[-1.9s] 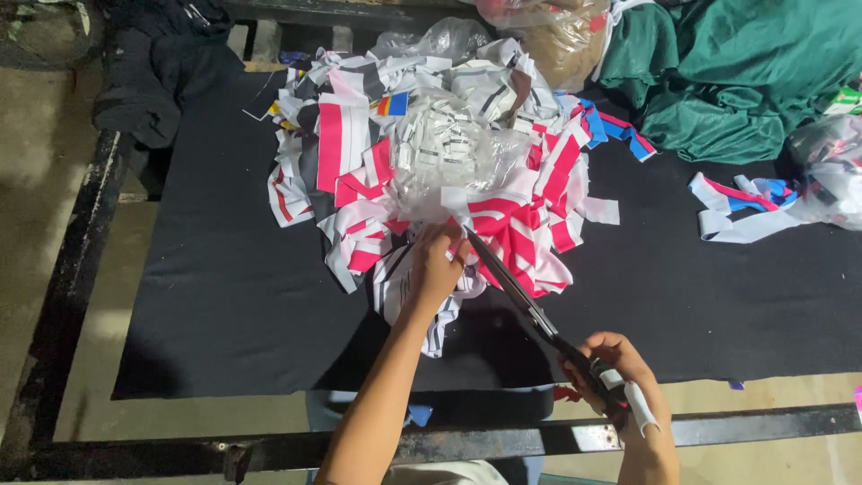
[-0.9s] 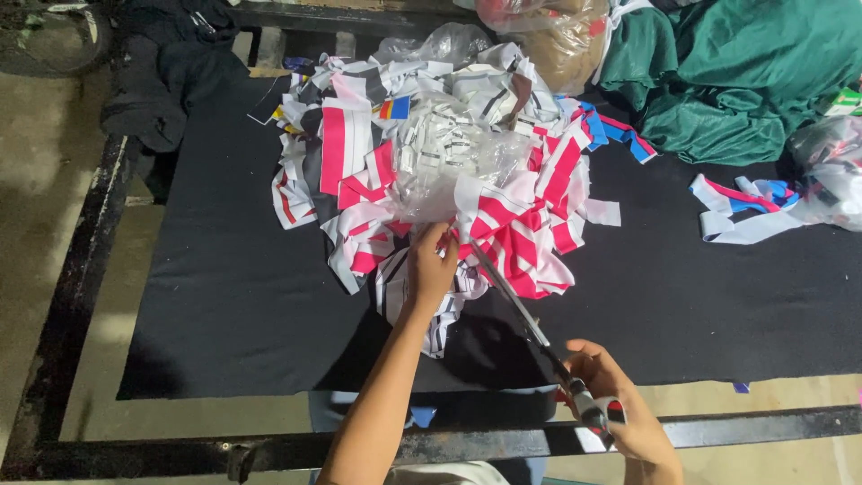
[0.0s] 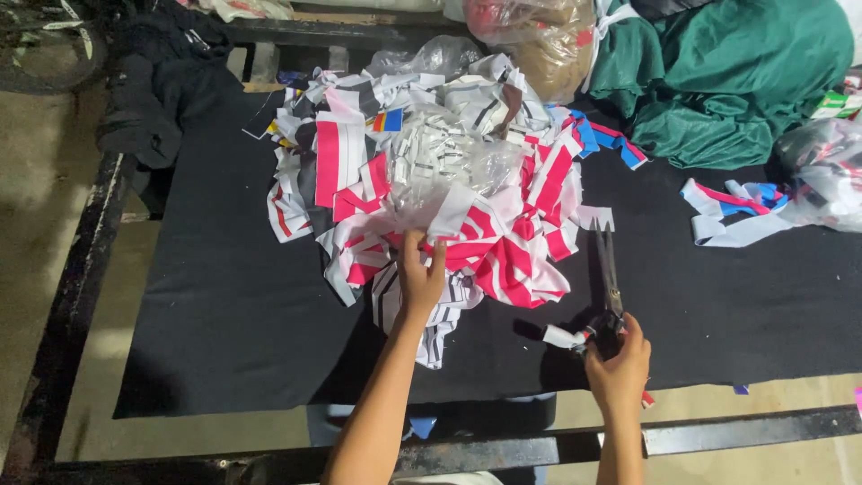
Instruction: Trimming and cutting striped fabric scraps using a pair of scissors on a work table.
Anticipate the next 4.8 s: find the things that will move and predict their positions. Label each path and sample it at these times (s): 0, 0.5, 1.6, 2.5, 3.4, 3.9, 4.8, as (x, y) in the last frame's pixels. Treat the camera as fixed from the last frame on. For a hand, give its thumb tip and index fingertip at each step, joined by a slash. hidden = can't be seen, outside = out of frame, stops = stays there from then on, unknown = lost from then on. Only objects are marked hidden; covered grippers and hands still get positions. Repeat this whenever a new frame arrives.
pink and white striped fabric piece: (492, 251) (505, 270) (530, 341) (484, 195) (478, 203) (474, 196) (481, 223)
left hand: (440, 243)/(431, 239) (501, 302)/(480, 306) (430, 372)/(426, 345) (469, 253)/(445, 256) (404, 243)/(404, 241) (449, 284)/(444, 275) (461, 306)/(468, 282)
right hand: (590, 346)/(627, 316) (560, 328)/(583, 281) (629, 338)/(632, 332) (526, 261)/(545, 260) (551, 241)/(552, 224) (537, 277)/(537, 239) (547, 317)/(535, 307)

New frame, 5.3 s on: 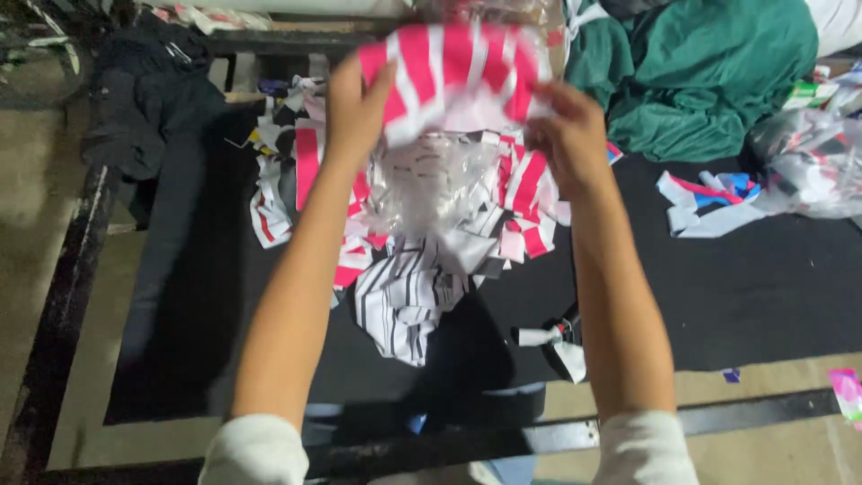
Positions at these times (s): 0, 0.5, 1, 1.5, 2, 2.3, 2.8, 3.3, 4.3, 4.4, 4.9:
pink and white striped fabric piece: (454, 74) (445, 185) stops
left hand: (392, 61)/(393, 70) (407, 244)/(406, 248) (416, 244)/(411, 252) (403, 236)/(400, 240) (388, 230)/(392, 230) (388, 234)/(392, 232) (394, 234)/(398, 235) (423, 238)/(424, 239) (443, 249)/(435, 251) (442, 250)/(435, 249) (428, 252)/(422, 249)
right hand: (530, 125)/(528, 89) (534, 243)/(543, 223) (534, 254)/(542, 235) (486, 268)/(487, 260) (489, 267)/(490, 260) (489, 267)/(490, 261) (489, 268)/(490, 260) (489, 268)/(491, 257) (504, 261)/(505, 255) (514, 264)/(516, 258) (566, 287)/(599, 290)

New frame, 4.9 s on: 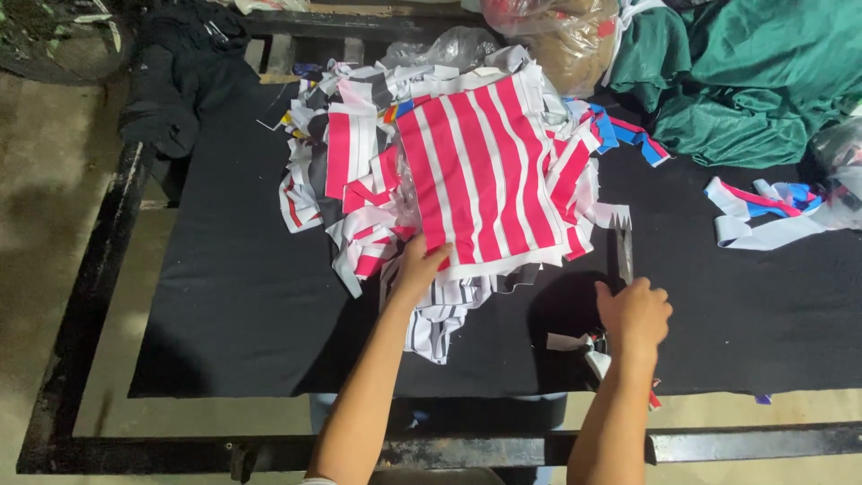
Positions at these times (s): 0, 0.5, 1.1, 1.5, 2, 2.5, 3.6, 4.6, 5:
large metal scissors: (628, 286) (615, 266) (613, 267) (613, 263) (612, 262) (617, 263) (579, 310) (507, 364) (505, 364)
left hand: (458, 243)/(452, 238) (464, 243)/(456, 239) (463, 249)/(450, 235) (464, 245)/(451, 237) (452, 231)/(448, 238) (462, 244)/(454, 239) (448, 277)/(449, 236) (470, 263)/(465, 238) (469, 274)/(470, 243)
right hand: (600, 288)/(635, 294) (607, 264)/(627, 262) (594, 273)/(619, 273) (563, 295)/(621, 300) (586, 302)/(612, 302) (575, 314)/(613, 308) (588, 355)/(562, 344) (532, 465)/(500, 414) (512, 426)/(519, 445)

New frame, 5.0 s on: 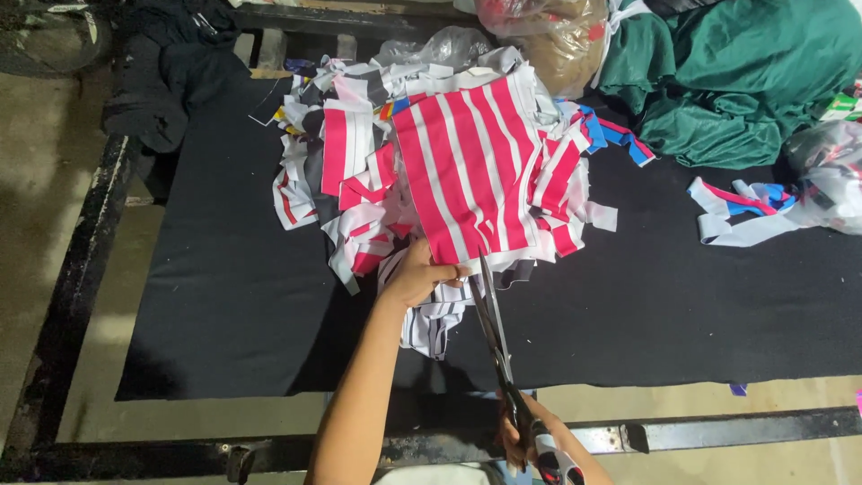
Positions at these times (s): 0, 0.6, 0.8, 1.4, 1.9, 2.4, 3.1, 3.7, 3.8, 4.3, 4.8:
large metal scissors: (500, 360) (494, 332) stops
right hand: (507, 421)/(514, 439) (498, 408)/(483, 363) (514, 413)/(485, 372) (490, 394)/(486, 366) (499, 401)/(486, 366) (491, 386)/(489, 366) stops

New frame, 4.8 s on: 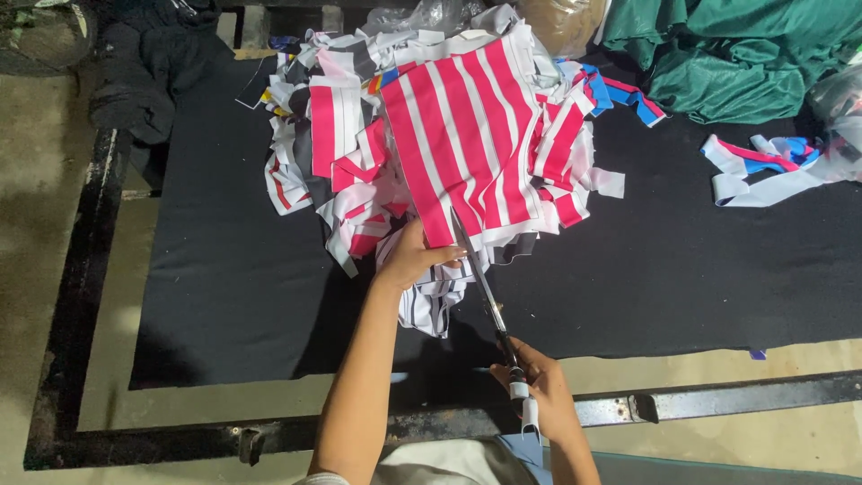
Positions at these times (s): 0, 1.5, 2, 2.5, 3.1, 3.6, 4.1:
large metal scissors: (496, 311) (608, 316) (650, 241) stops
pink and white striped fabric piece: (459, 141) (465, 142) (462, 143) (465, 144) (471, 150) (477, 184) outside
left hand: (463, 251)/(459, 219) (467, 252)/(463, 215) (444, 214)/(444, 204) (451, 213)/(439, 203) (441, 206)/(435, 214) (456, 276)/(445, 260) unknown
right hand: (492, 366)/(489, 347) (615, 382)/(629, 346) (628, 282)/(651, 290) (544, 227)/(546, 207) (571, 219)/(567, 214) (550, 258)/(544, 263) outside

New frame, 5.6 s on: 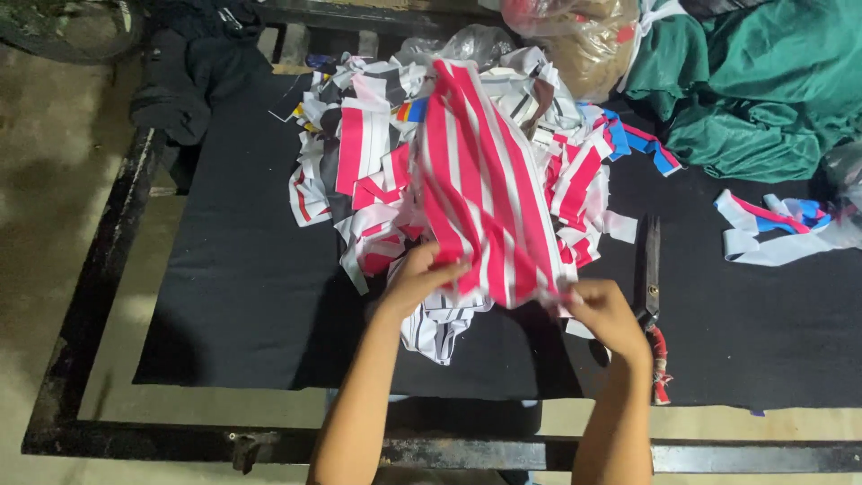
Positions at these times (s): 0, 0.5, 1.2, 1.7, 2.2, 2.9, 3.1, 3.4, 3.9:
large metal scissors: (652, 292) (652, 292) (652, 292) (652, 292) (651, 293) (646, 276) stops
pink and white striped fabric piece: (485, 195) (511, 181) (549, 41) (481, 170) (472, 170) stops
left hand: (471, 270)/(465, 260) (483, 119)/(489, 87) (508, 57)/outside (463, 241)/(445, 221) (459, 233)/(449, 225) (446, 235)/(434, 223) (451, 237)/(439, 224) (454, 242)/(441, 231) (446, 232)/(433, 222)
right hand: (564, 311)/(578, 323) (661, 127)/(652, 147) (642, 87)/(640, 81) (573, 244)/(572, 238) (628, 316)/(642, 317) (628, 315)/(651, 303) (628, 320)/(637, 323) (607, 316)/(627, 320) (614, 308)/(625, 320)

